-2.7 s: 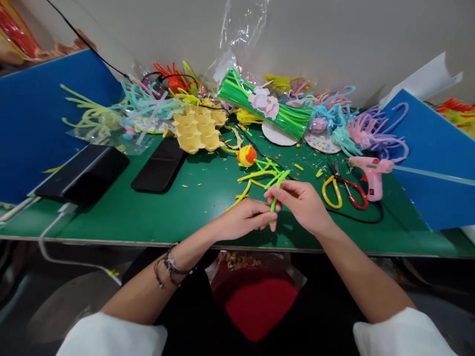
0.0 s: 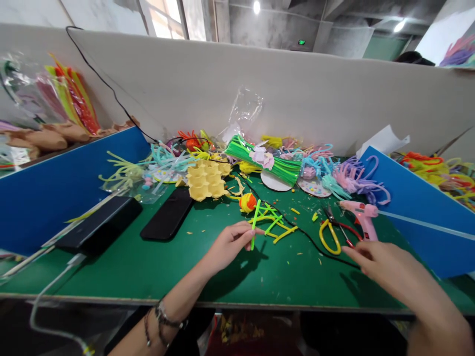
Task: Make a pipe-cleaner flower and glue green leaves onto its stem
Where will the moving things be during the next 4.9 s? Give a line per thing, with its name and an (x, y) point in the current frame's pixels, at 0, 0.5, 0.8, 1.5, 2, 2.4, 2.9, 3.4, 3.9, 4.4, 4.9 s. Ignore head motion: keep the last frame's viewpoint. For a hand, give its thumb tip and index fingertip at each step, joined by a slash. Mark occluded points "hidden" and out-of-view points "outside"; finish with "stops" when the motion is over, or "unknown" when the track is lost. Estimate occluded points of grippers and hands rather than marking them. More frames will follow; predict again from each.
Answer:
green pipe cleaner piece: (255, 225) (250, 217) (245, 218) (257, 230) (273, 237) (277, 245) (252, 237) (244, 221) (249, 228) (254, 233) (246, 226)
pink hot glue gun: (362, 214) (361, 212) (369, 207) (324, 204) (383, 199) (323, 215) (336, 208) (317, 228) (310, 232) stops
left hand: (260, 230)/(257, 248) (258, 227)/(258, 231) (254, 227)/(256, 228) (264, 242)/(265, 257) (270, 252)/(273, 258) (273, 258)/(278, 263) (260, 230)/(265, 253) (249, 223)/(251, 220) (249, 225)/(246, 248) (255, 228)/(267, 228) (245, 222)/(256, 228)
right hand: (344, 247)/(362, 266) (360, 230)/(368, 223) (370, 219)/(369, 216) (315, 218)/(319, 221) (358, 211)/(368, 213) (305, 230)/(312, 231) (317, 222)/(324, 223) (294, 244)/(309, 247) (292, 246)/(305, 250) (298, 250)/(307, 253) (298, 252)/(308, 257)

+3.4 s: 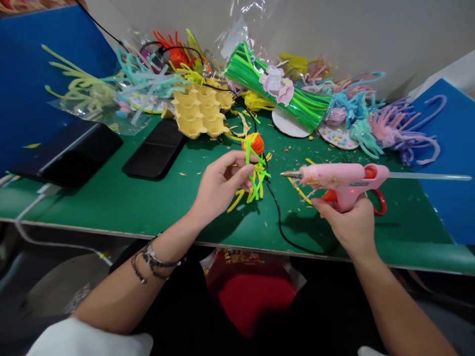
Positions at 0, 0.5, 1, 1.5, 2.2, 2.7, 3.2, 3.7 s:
green pipe cleaner piece: (249, 163) (255, 172) (261, 178) (251, 169) (245, 162) (239, 159) (237, 160) (245, 166)
pink hot glue gun: (345, 181) (333, 185) (331, 187) (331, 188) (328, 190) (324, 190) (332, 184) (326, 189)
left hand: (256, 167)/(258, 163) (256, 168)/(250, 196) (264, 172)/(279, 174) (250, 163)/(265, 173) (246, 160)/(261, 164) (239, 153)/(255, 157) (236, 153)/(251, 157) (244, 158)/(259, 162)
right hand: (310, 197)/(326, 202) (306, 199)/(320, 204) (312, 204)/(323, 208) (311, 206)/(323, 212) (312, 206)/(323, 214) (312, 207)/(320, 213) (311, 200)/(321, 205) (309, 205)/(320, 212)

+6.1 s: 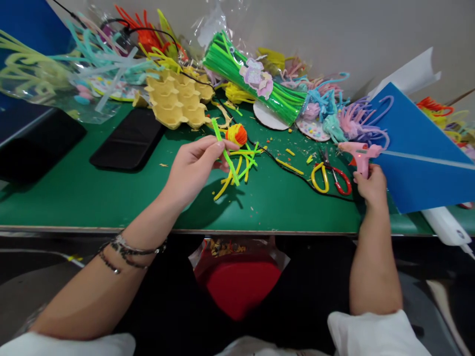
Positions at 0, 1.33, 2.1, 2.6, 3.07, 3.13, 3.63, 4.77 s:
green pipe cleaner piece: (226, 152) (252, 177) (258, 183) (258, 184) (258, 184) (258, 184) (259, 188) (223, 150)
yellow pipe cleaner piece: (289, 166) (284, 179) (267, 186) (264, 187) (263, 188) (263, 188) (261, 192) (227, 152)
left hand: (226, 142)/(236, 153) (257, 166)/(260, 174) (262, 174)/(263, 180) (261, 176)/(260, 182) (261, 178)/(259, 186) (261, 178)/(259, 186) (268, 188)/(264, 190) (231, 150)/(227, 152)

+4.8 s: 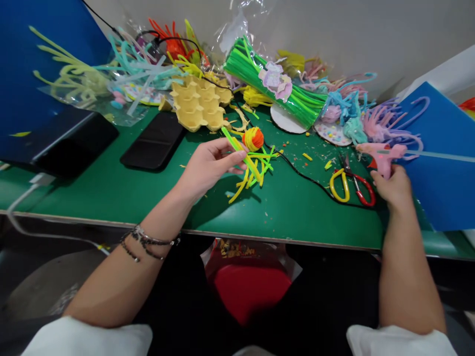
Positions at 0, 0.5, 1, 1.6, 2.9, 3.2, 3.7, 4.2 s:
green pipe cleaner piece: (242, 154) (247, 159) (250, 161) (249, 160) (243, 155) (243, 155) (241, 152) (238, 150)
pink hot glue gun: (383, 155) (364, 156) (330, 174) (327, 175) (406, 161) (395, 171) stops
yellow pipe cleaner piece: (246, 156) (250, 160) (255, 163) (254, 164) (249, 159) (249, 159) (247, 156) (244, 154)
left hand: (250, 154)/(245, 156) (256, 158)/(251, 159) (258, 162)/(253, 163) (256, 160)/(253, 160) (252, 153)/(248, 154) (251, 154)/(248, 156) (247, 151)/(242, 155) (244, 150)/(242, 151)
right hand: (372, 172)/(382, 170) (328, 178)/(343, 178) (314, 193)/(328, 197) (318, 192)/(331, 199) (391, 175)/(395, 175) (381, 186)/(392, 188) (381, 195)/(384, 190) (263, 183)/(258, 181)

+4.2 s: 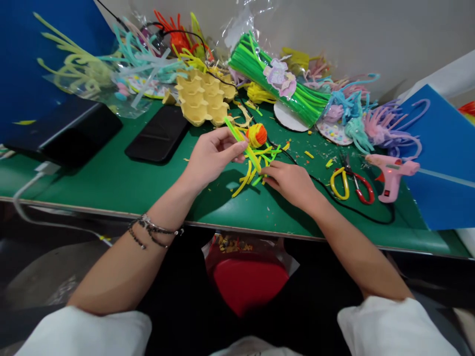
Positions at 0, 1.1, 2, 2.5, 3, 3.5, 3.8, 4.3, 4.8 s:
green pipe cleaner piece: (242, 144) (263, 170) (267, 174) (268, 176) (267, 176) (269, 178) (265, 171) (254, 157) (255, 159)
yellow pipe cleaner piece: (247, 148) (268, 174) (271, 177) (272, 179) (272, 179) (273, 181) (270, 174) (260, 160) (261, 162)
green pipe cleaner piece: (261, 174) (289, 174) (283, 179) (280, 179) (278, 179) (277, 180) (274, 173) (264, 160) (265, 162)
left hand: (248, 145)/(245, 145) (275, 171)/(268, 169) (280, 177)/(272, 174) (283, 178)/(275, 174) (282, 181)/(272, 176) (279, 180)/(272, 182) (278, 173)/(271, 170) (264, 156)/(258, 156) (266, 158)/(261, 157)
right hand: (264, 179)/(260, 177) (282, 176)/(284, 180) (278, 177)/(281, 185) (276, 177)/(277, 185) (273, 179)/(274, 186) (271, 180)/(273, 188) (277, 175)/(275, 182) (268, 190)/(281, 184) (270, 186)/(282, 189)

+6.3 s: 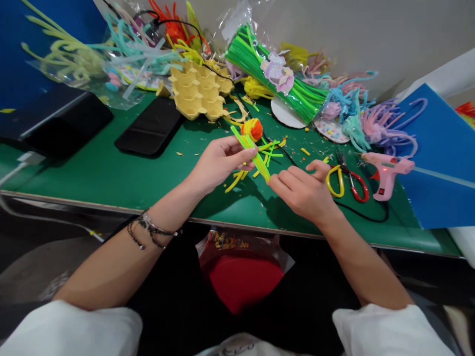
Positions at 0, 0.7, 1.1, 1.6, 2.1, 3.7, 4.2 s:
green pipe cleaner piece: (249, 153) (249, 152) (248, 152) (246, 151) (246, 153) (238, 144) (241, 146)
pink hot glue gun: (387, 168) (387, 168) (393, 167) (383, 140) (336, 160) (333, 167) (396, 160)
yellow pipe cleaner piece: (255, 156) (255, 155) (255, 155) (252, 152) (253, 153) (247, 145) (249, 147)
green pipe cleaner piece: (258, 156) (259, 156) (258, 156) (257, 152) (259, 153) (253, 145) (255, 147)
left hand: (258, 151)/(252, 154) (259, 153)/(254, 152) (261, 152)/(255, 152) (260, 149)/(253, 149) (259, 150)/(255, 150) (249, 142)/(247, 141) (251, 144)/(248, 144)
right hand: (275, 177)/(277, 185) (364, 188)/(354, 187) (375, 175)/(395, 182) (342, 156)/(356, 159) (317, 177)/(325, 179) (322, 185)/(327, 184) (375, 167)/(383, 166)

